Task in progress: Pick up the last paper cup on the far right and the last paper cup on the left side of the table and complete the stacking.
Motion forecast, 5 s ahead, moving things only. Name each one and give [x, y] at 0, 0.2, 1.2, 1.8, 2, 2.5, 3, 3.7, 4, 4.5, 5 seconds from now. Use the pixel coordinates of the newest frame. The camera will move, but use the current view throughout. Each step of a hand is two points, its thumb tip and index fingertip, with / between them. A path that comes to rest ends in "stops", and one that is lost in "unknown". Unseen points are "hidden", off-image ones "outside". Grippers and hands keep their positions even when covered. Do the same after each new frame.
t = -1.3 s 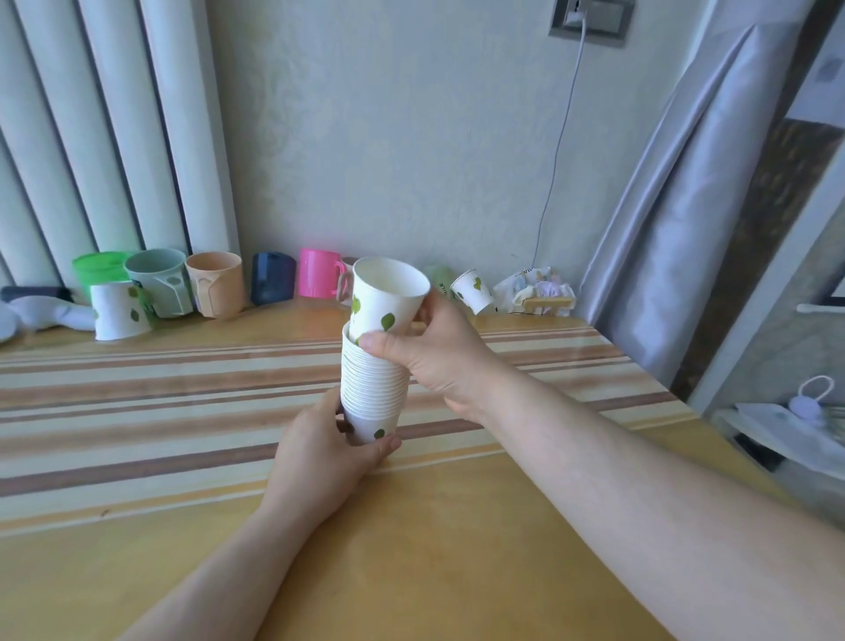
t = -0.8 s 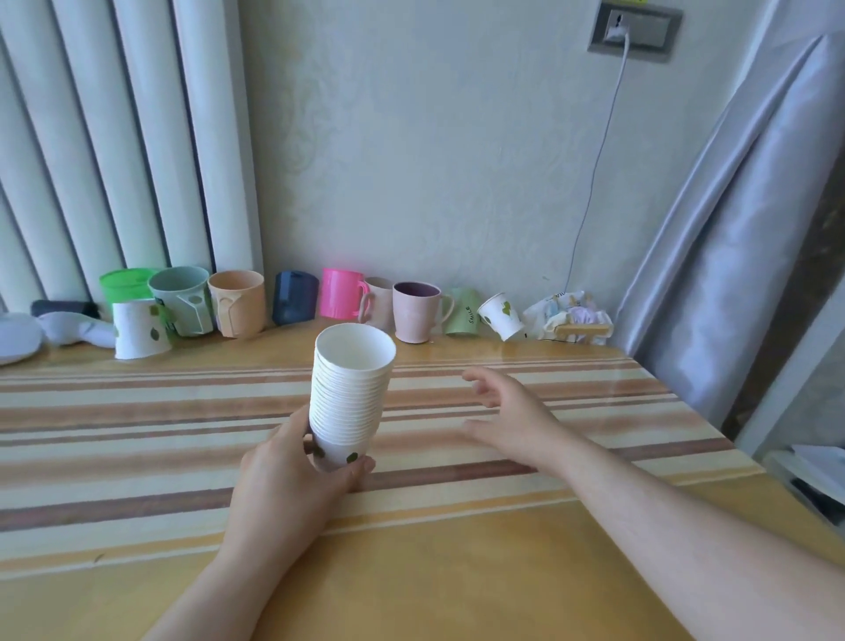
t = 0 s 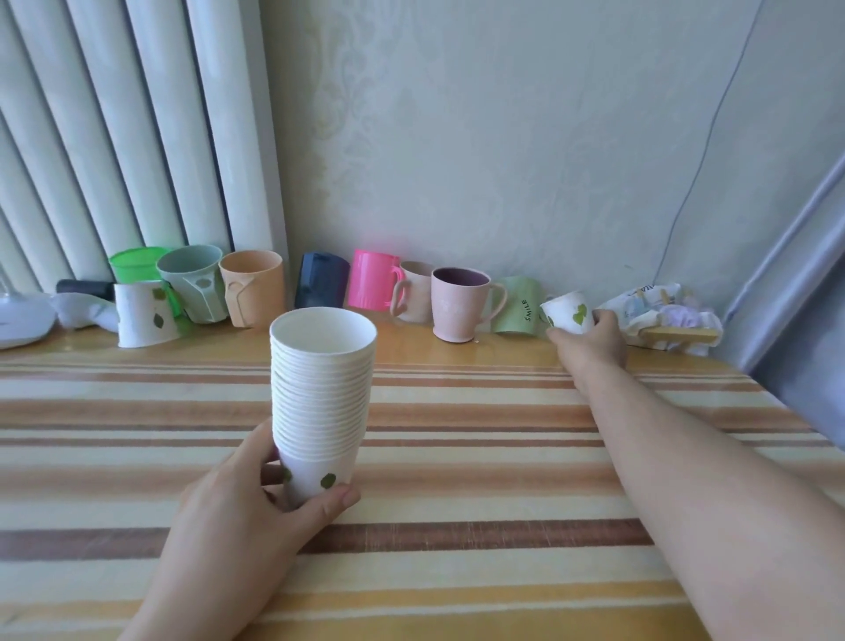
stack of white paper cups: [321, 403] [323, 403] [321, 417] [343, 422] [328, 420] [318, 422] [322, 418] [327, 418] [328, 419] [331, 444] [332, 410]
white paper cup with green leaves: [568, 315] [581, 328] hidden hidden hidden hidden hidden hidden hidden hidden hidden
white paper cup with green leaves: [145, 313] [145, 313] [145, 313] [145, 313] [145, 313] [151, 318] [180, 356] [226, 434] [180, 223] [300, 327] hidden
left hand: [364, 503]/[325, 454] [359, 497]/[318, 451] [349, 554]/[326, 471] [286, 439]/[276, 463] [196, 398]/[195, 412] [154, 302]/[135, 287] [169, 384]/[150, 319] [246, 473]/[231, 431] [205, 249]/[200, 248] [360, 391]/[310, 323] [347, 523]/[322, 500]
right hand: [553, 331]/[580, 322] [548, 346]/[585, 331] [287, 499]/[314, 387] [294, 541]/[334, 487] [287, 538]/[325, 489] [286, 535]/[324, 478] [296, 532]/[329, 481] [295, 538]/[333, 462] [291, 541]/[335, 464] [301, 543]/[339, 475] [297, 512]/[346, 471]

